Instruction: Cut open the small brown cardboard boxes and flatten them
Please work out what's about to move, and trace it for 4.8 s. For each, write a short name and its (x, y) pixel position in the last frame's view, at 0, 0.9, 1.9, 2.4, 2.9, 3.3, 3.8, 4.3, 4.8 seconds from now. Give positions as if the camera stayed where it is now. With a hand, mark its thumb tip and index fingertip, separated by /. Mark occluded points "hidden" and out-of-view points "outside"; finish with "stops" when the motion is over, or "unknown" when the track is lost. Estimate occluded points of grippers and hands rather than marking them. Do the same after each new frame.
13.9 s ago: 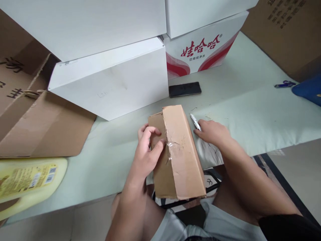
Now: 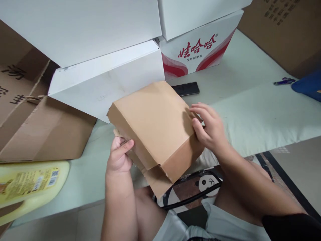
small brown cardboard box: (156, 134) (160, 129) (160, 116) (148, 121) (146, 122) (148, 124) (153, 130) (161, 134) (160, 137)
left hand: (136, 139)/(131, 130) (123, 133)/(122, 121) (129, 129)/(126, 130) (120, 123)/(131, 127) (124, 119)/(135, 124) (106, 129)/(121, 124) (124, 139)/(128, 136) (142, 140)/(140, 144) (143, 134)/(139, 132)
right hand: (191, 120)/(185, 113) (189, 121)/(191, 126) (187, 123)/(186, 105) (191, 118)/(184, 109) (188, 151)/(172, 137) (180, 132)/(176, 131) (186, 127)/(190, 119) (184, 133)/(180, 121) (183, 135)/(179, 125)

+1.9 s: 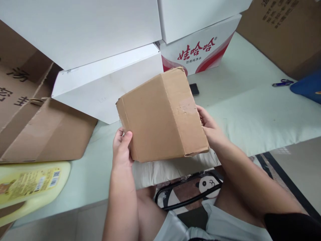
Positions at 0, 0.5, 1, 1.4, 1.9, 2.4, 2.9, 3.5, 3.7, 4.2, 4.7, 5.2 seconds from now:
small brown cardboard box: (160, 117) (149, 122) (147, 123) (149, 125) (154, 131) (162, 135) (161, 137) (153, 121) (157, 110) (161, 123) (164, 128) (164, 128)
left hand: (130, 130)/(127, 131) (121, 124)/(132, 128) (125, 120)/(136, 124) (108, 129)/(122, 125) (126, 140)/(129, 137) (142, 141)/(140, 145) (143, 135)/(140, 133) (132, 133)/(129, 125) (136, 136)/(136, 126) (136, 136)/(134, 129) stops
right hand: (187, 124)/(186, 106) (191, 119)/(184, 111) (187, 152)/(172, 138) (181, 133)/(176, 132) (186, 128)/(190, 120) (184, 134)/(180, 122) (183, 136)/(180, 126) (183, 124)/(180, 119) (187, 120)/(183, 116) (192, 118)/(189, 119) (190, 121)/(192, 123) (189, 121)/(194, 125)

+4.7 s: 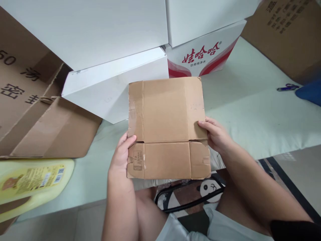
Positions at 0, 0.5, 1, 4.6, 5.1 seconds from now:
small brown cardboard box: (168, 129) (168, 129) (162, 120) (163, 152) (165, 145)
left hand: (139, 135)/(139, 129) (139, 134)/(139, 129) (132, 133)/(130, 128) unknown
right hand: (195, 122)/(196, 125) (194, 123)/(199, 127) (189, 137)/(182, 131) (201, 126)/(199, 124) (205, 123)/(202, 120)

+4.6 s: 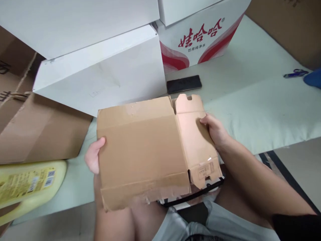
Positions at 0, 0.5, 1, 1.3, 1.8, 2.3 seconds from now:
small brown cardboard box: (158, 151) (160, 144) (142, 115) (212, 9) outside outside
right hand: (199, 121)/(197, 119) (204, 118)/(201, 114) (201, 127)/(196, 123) (227, 107)/(225, 106) (320, 46)/outside (247, 38)/(244, 46)

